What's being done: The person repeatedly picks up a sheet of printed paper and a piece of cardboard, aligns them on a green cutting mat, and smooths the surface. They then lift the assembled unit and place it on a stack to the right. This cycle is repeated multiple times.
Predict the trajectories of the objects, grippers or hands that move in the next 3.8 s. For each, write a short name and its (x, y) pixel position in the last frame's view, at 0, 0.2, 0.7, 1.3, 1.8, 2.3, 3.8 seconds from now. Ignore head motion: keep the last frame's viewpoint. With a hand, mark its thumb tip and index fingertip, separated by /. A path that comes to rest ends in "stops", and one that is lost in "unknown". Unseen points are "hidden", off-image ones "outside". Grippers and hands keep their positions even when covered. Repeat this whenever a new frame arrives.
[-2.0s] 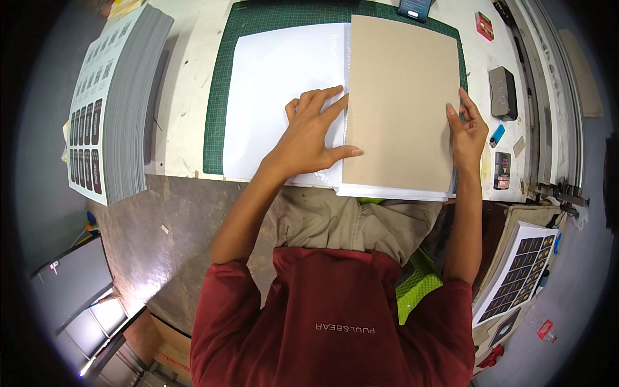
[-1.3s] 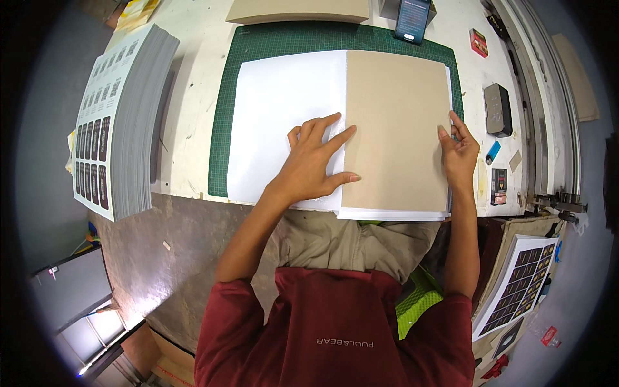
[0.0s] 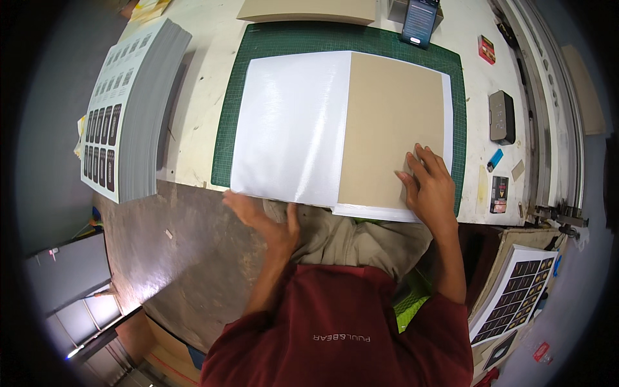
printed paper sheet: (324, 131) (318, 135) (392, 134) (379, 134) (381, 139) stops
printed paper sheet: (515, 292) (515, 292) (515, 292) (515, 292) (508, 293) (498, 293) (575, 148)
left hand: (294, 199)/(241, 190) (292, 176)/(209, 198) (395, 160)/(370, 108) (447, 151)/(448, 117) (414, 99)/(411, 60) (411, 93)/(397, 58) (565, 149)/(553, 146)
right hand: (403, 174)/(410, 156) (403, 173)/(411, 155) (454, 194)/(462, 174) (406, 203)/(413, 184) (520, 308)/(520, 324) (507, 321)/(502, 334) (599, 181)/(591, 187)

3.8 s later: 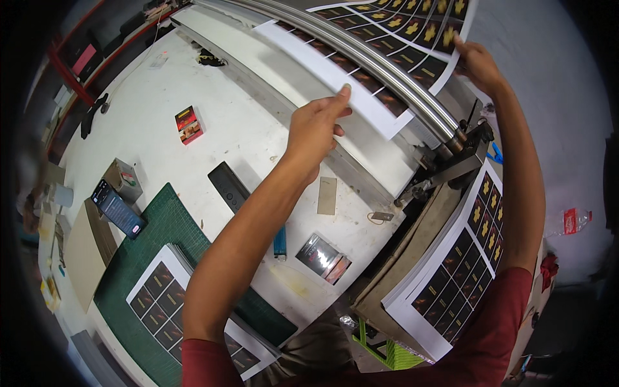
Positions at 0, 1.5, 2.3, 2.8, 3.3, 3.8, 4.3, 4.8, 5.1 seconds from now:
printed paper sheet: (382, 53) outside (163, 369) (151, 386) stops
tan cardboard sheet: (83, 253) (83, 253) (83, 253) (83, 253) (86, 252) (72, 276) (157, 325) (190, 327) (191, 327)
left hand: (351, 97)/(341, 108) (131, 374)/(112, 357) (139, 365)/(128, 353) (147, 366)/(133, 356) (168, 384)/(153, 376) (154, 378)/(143, 367) (160, 372)/(157, 355) (202, 375)/(172, 359) (213, 378)/(181, 362)
right hand: (454, 35)/(452, 54) (103, 259)/(109, 252) (153, 276)/(144, 263) (100, 244)/(113, 219) (112, 263)/(106, 252) (84, 267)/(73, 272) (181, 322)/(173, 279) (238, 321)/(230, 293) (239, 326)/(232, 299)

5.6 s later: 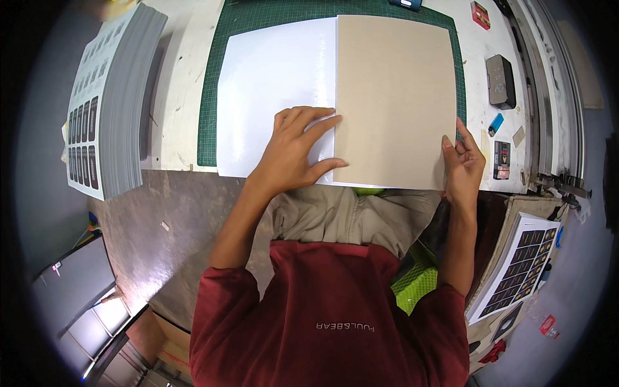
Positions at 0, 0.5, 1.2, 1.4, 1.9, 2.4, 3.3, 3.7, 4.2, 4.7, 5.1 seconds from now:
printed paper sheet: (311, 87) (311, 87) (311, 87) (311, 87) (304, 94) (391, 104) (384, 104) stops
printed paper sheet: (517, 266) (517, 266) (517, 266) (517, 266) (517, 266) (517, 266) (517, 266) (497, 261) (556, 287) (606, 177) (567, 112)
left hand: (341, 163)/(337, 118) (340, 163)/(340, 125) (341, 164)/(341, 127) (328, 179)/(316, 142) (287, 151)/(199, 149) (391, 132)/(365, 69) (407, 196)/(425, 152) (350, 76)/(329, 33) (345, 77)/(329, 33) (530, 133)/(550, 107) (565, 119)/(557, 119)
right hand: (444, 140)/(454, 120) (439, 141)/(451, 127) (435, 145)/(444, 136) (428, 147)/(437, 131) (403, 154)/(407, 134) (443, 175)/(456, 149) (513, 241)/(520, 246) (512, 291)/(502, 308) (556, 324)/(557, 324) unknown

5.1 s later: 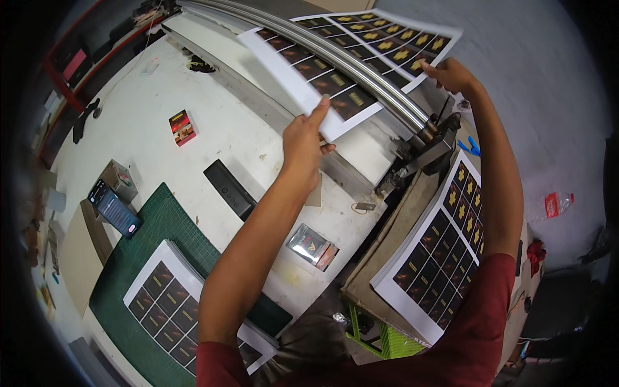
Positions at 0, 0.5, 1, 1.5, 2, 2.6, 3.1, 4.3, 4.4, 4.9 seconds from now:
printed paper sheet: (348, 63) (248, 130) hidden (183, 340) (176, 343) (154, 348) stops
tan cardboard sheet: (82, 256) (82, 256) (82, 256) (82, 256) (82, 257) (93, 281) (173, 312) (194, 321) stops
left hand: (328, 107)/(326, 113) (162, 229)/(172, 222) unknown
right hand: (422, 56)/(431, 73) (358, 166)/(349, 137) unknown

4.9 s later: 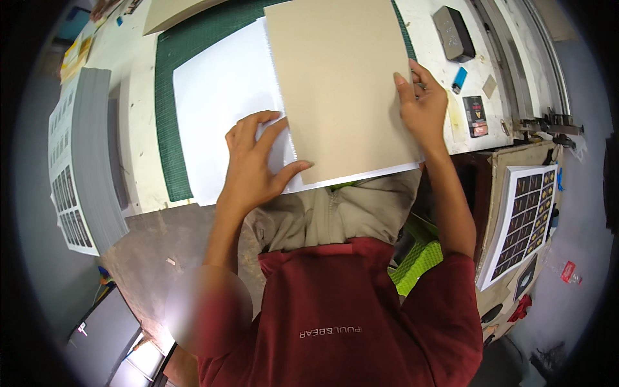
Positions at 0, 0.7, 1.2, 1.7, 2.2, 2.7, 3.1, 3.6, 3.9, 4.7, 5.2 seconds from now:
printed paper sheet: (251, 89) (251, 89) (251, 89) (251, 89) (251, 89) (258, 113) (342, 87) (342, 85) (344, 97) (335, 94) (333, 93)
left hand: (304, 166)/(287, 122) (299, 166)/(284, 123) (300, 166)/(283, 121) (307, 165)/(292, 116) (307, 163)/(298, 120) (233, 198)/(169, 226) (331, 112)/(280, 61) (357, 96)/(318, 40) (412, 61)/(392, 20) (297, 102)/(262, 82) (276, 56)/(220, 25)
right hand: (397, 77)/(406, 64) (395, 79)/(406, 63) (394, 79)/(404, 65) (395, 82)/(396, 69) (355, 102)/(360, 81) (337, 114)/(343, 95) (487, 100)/(487, 84) (370, 165)/(374, 130) (368, 164)/(374, 128) (382, 92)/(399, 66) (536, 209)/(546, 203)

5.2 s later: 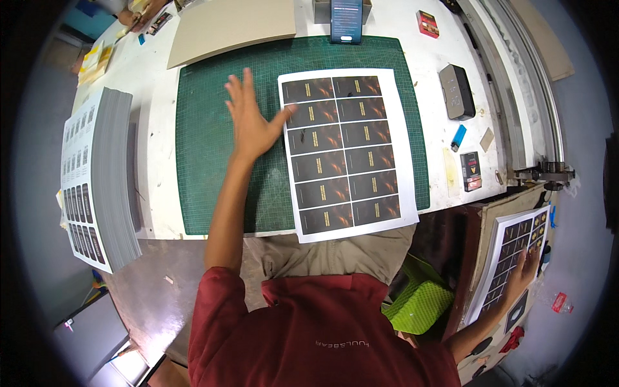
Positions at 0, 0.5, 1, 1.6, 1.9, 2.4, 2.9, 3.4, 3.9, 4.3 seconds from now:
printed paper sheet: (510, 259) (504, 266) (504, 272) hidden (586, 129) (537, 98) (501, 65) (247, 16) (299, 153) (296, 152)
left hand: (296, 112)/(246, 74) (299, 129)/(268, 83) (229, 129)/(215, 109) (407, 52)/(409, 50) (528, 111)/(523, 95) (520, 108)/(507, 106) (441, 41)/(438, 31) (112, 180)/(59, 131) (199, 157)/(187, 128) (204, 153)/(192, 125)
right hand: (525, 253)/(536, 247) (518, 284)/(514, 291) (524, 302)/(523, 308) unknown

